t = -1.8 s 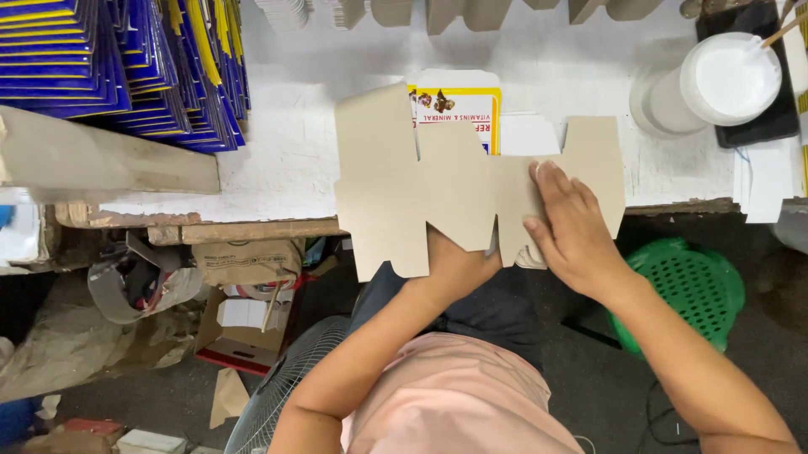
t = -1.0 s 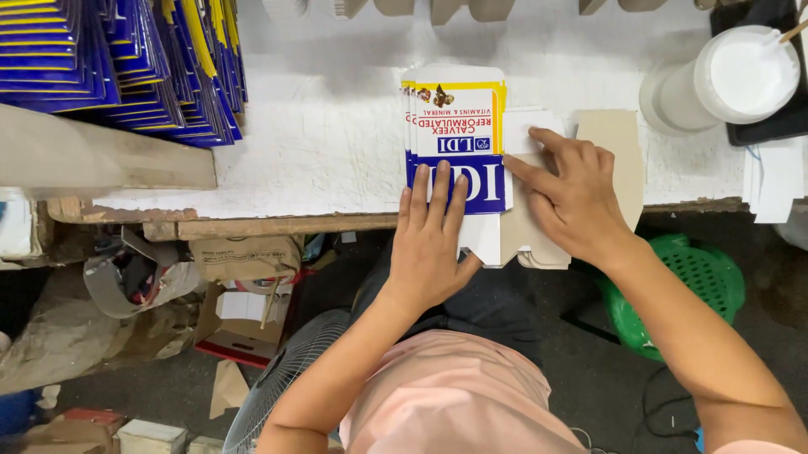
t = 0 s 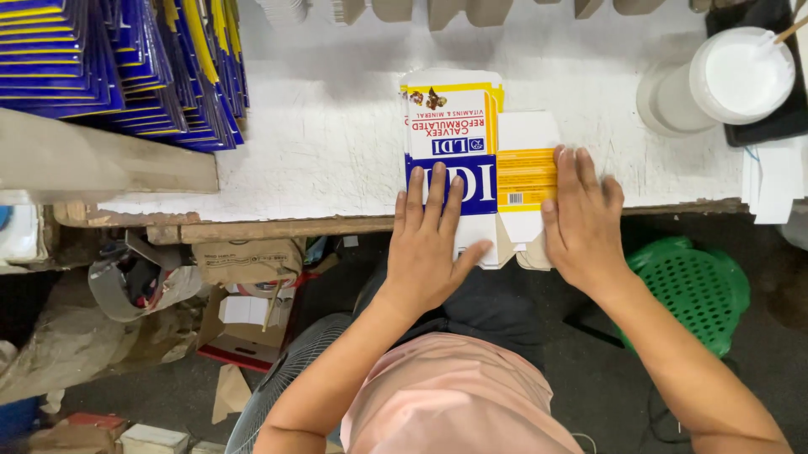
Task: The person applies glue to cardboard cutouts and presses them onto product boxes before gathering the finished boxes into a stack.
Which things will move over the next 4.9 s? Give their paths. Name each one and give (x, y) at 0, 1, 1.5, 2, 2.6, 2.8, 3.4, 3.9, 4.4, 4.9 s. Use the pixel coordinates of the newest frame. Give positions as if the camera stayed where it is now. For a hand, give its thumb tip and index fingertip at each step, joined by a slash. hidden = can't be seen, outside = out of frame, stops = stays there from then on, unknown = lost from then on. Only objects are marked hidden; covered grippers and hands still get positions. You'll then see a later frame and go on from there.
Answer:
printed cardboard box blank: hidden hidden hidden hidden (479, 184) (496, 190) (510, 181) (511, 181) (499, 182) (495, 184)
left hand: (486, 245)/(454, 177) (521, 232)/(509, 169) (520, 229)/(512, 173) (520, 231)/(510, 174) (503, 258)/(493, 211) (467, 248)/(447, 179) (483, 248)/(460, 180) (483, 250)/(461, 180) stops
right hand: (548, 204)/(562, 151) (529, 206)/(544, 151) (640, 61)/outside unknown

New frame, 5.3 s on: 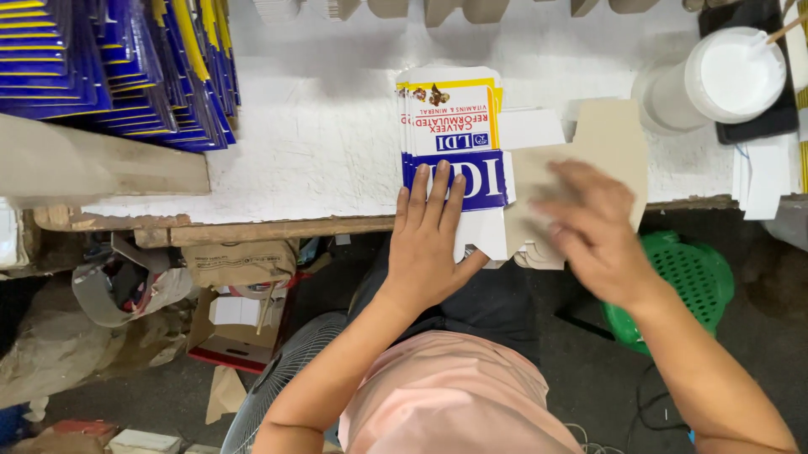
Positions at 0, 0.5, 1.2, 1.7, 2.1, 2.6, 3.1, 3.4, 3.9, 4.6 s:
printed cardboard box blank: hidden hidden hidden hidden hidden (473, 184) (492, 188) (486, 182) (487, 183) (481, 178)
left hand: (483, 250)/(458, 175) (473, 236)/(454, 177) (470, 239)/(457, 178) (520, 236)/(516, 176) (519, 231)/(512, 170) (508, 222)/(498, 203) (453, 246)/(443, 173) (468, 250)/(451, 173) (471, 249)/(453, 174) (475, 234)/(454, 173)
right hand: (564, 227)/(545, 202) (558, 198)/(570, 142) (528, 199)/(548, 145) (596, 70)/outside unknown

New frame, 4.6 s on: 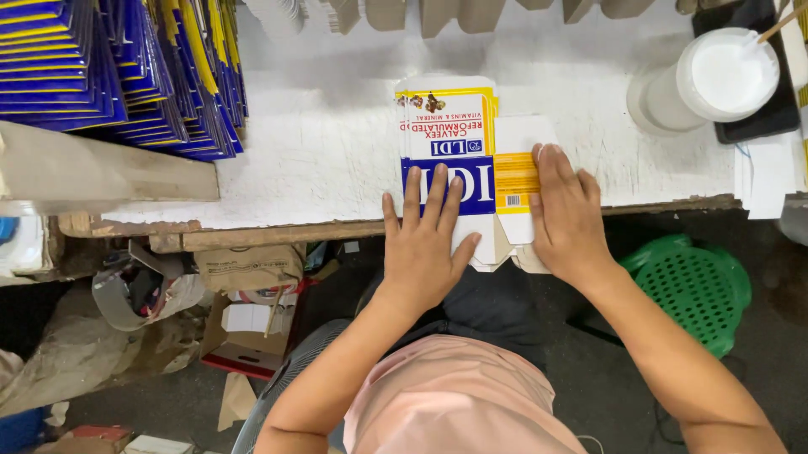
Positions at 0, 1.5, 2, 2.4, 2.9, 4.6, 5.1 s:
printed cardboard box blank: hidden hidden (480, 202) (494, 192) (491, 189) (486, 181) (483, 179)
left hand: (476, 237)/(454, 177) (517, 229)/(506, 172) (506, 245)/(499, 219) (468, 245)/(448, 176) (474, 258)/(465, 190) (517, 229)/(510, 170) (515, 230)/(506, 170)

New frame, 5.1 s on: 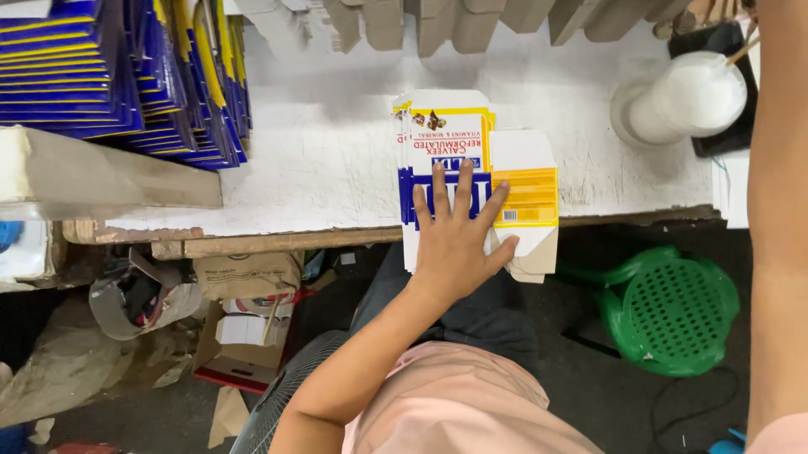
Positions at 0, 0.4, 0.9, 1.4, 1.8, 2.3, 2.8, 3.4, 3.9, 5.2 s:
left hand: (512, 241)/(503, 184) (514, 240)/(504, 182) (503, 242)/(493, 217) (471, 263)/(453, 189) (473, 263)/(454, 193) (469, 261)/(451, 189) (496, 283)/(448, 190) (475, 248)/(454, 190) (462, 256)/(459, 202) (512, 245)/(503, 189)

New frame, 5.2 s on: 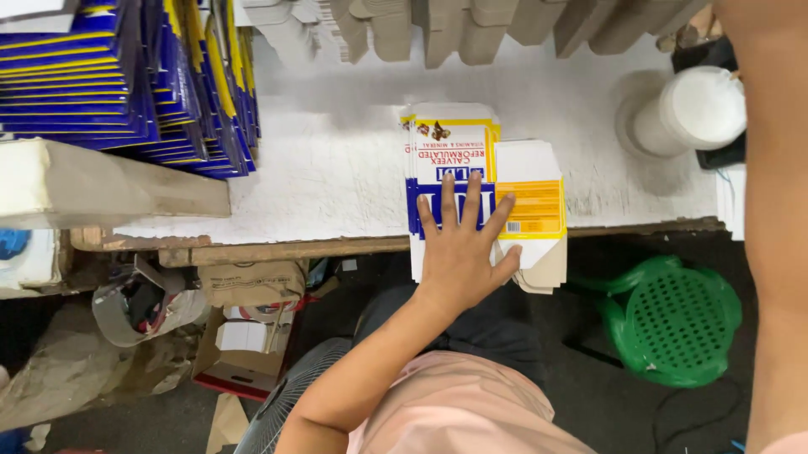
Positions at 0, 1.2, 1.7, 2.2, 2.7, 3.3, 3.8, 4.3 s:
printed cardboard box blank: hidden (506, 210) (508, 213) (499, 211) (494, 209) (497, 209) (488, 203) (488, 205)
left hand: (515, 248)/(507, 193) (473, 272)/(475, 202) (476, 275)/(466, 203) (479, 273)/(463, 202) (479, 274)/(463, 202) (481, 273)/(465, 201) (481, 252)/(463, 198) (480, 249)/(463, 195)

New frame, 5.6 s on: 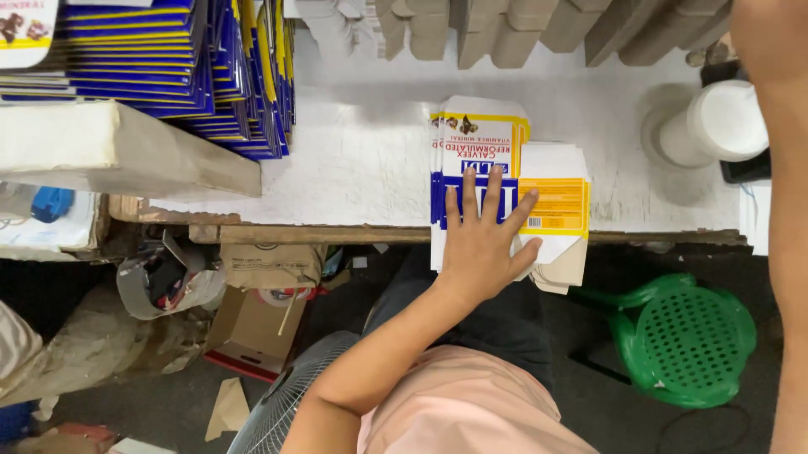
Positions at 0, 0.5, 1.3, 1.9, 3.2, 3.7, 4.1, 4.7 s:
printed cardboard box blank: hidden (502, 200) (514, 197) (518, 194) (512, 190) (512, 190) (512, 190) hidden
left hand: (535, 245)/(532, 192) (528, 264)/(510, 222) (493, 260)/(479, 188) (514, 266)/(477, 186) (537, 240)/(530, 188) (538, 241)/(533, 189) (539, 245)/(533, 192) (520, 298)/(509, 249)

